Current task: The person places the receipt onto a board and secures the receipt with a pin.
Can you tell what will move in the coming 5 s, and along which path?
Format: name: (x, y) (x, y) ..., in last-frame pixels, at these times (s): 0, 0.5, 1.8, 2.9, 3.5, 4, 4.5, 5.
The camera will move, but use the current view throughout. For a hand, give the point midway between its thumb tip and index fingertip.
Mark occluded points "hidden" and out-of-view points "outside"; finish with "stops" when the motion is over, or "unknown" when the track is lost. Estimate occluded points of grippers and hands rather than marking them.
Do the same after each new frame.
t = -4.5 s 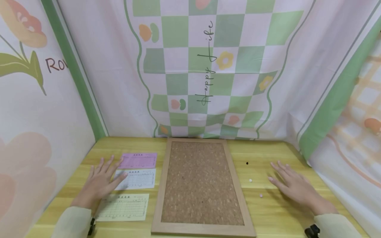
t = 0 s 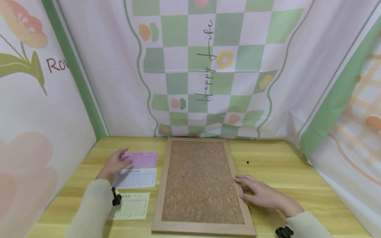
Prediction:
left hand: (138, 154) (135, 154) (133, 161) (133, 157) (128, 155) (126, 154) stops

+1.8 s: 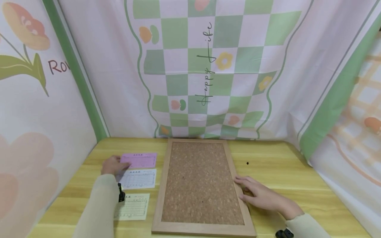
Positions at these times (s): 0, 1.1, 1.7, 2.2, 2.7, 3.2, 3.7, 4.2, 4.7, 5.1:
pink paper receipt: (138, 161) (138, 159) (137, 158) (137, 157) (138, 155) (137, 154) (140, 152) (142, 151) (144, 150) (146, 150)
left hand: (133, 162) (133, 158) (128, 156) (127, 155) (127, 154) (127, 153) (129, 150) (130, 149) (132, 149) (135, 148)

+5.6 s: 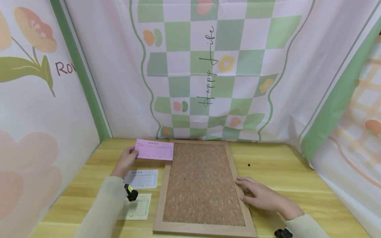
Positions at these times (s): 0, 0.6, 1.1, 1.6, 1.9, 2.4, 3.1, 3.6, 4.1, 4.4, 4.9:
pink paper receipt: (154, 150) (160, 150) (166, 149) (171, 149) (174, 149) (180, 149) (185, 150) (188, 150) (191, 150) (193, 150) (196, 150)
left hand: (144, 148) (150, 148) (156, 148) (162, 147) (165, 147) (170, 147) (175, 147) (180, 148) (182, 148) (185, 148) (188, 148)
right hand: (244, 188) (244, 189) (244, 189) (243, 186) (241, 183) (236, 175) (230, 166) (223, 159) (222, 153) (220, 152) (222, 155)

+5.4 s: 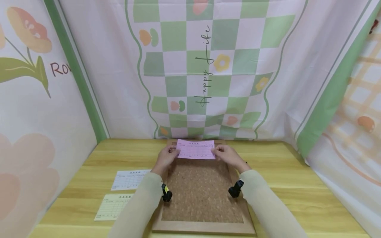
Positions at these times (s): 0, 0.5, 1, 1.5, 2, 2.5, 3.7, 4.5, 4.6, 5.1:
pink paper receipt: (195, 149) (196, 150) (196, 154) (198, 158) (198, 159) stops
left hand: (186, 149) (186, 152) (187, 156) (187, 158) (187, 161) (187, 162) (187, 162) (187, 155) stops
right hand: (221, 153) (221, 153) (223, 158) (223, 160) (224, 161) stops

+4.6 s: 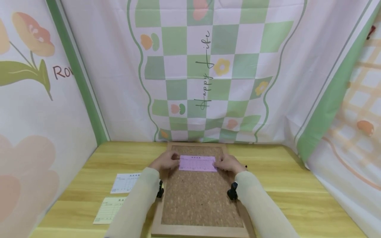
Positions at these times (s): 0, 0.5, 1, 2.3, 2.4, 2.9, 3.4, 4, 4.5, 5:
right hand: (225, 166) (225, 166) (225, 165) (229, 161) (231, 161) (243, 160) (249, 162) (254, 166) stops

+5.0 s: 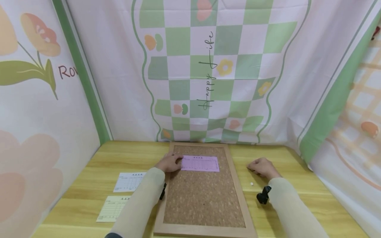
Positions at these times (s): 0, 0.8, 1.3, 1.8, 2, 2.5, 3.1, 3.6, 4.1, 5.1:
black push pin: (248, 167) (248, 166) (244, 162) (237, 159) (233, 158) (224, 157) (213, 157) (204, 157) (200, 156) (197, 156)
right hand: (256, 168) (256, 166) (252, 162) (244, 159) (241, 158) (232, 157) (221, 157) (213, 155) (209, 154) (206, 155)

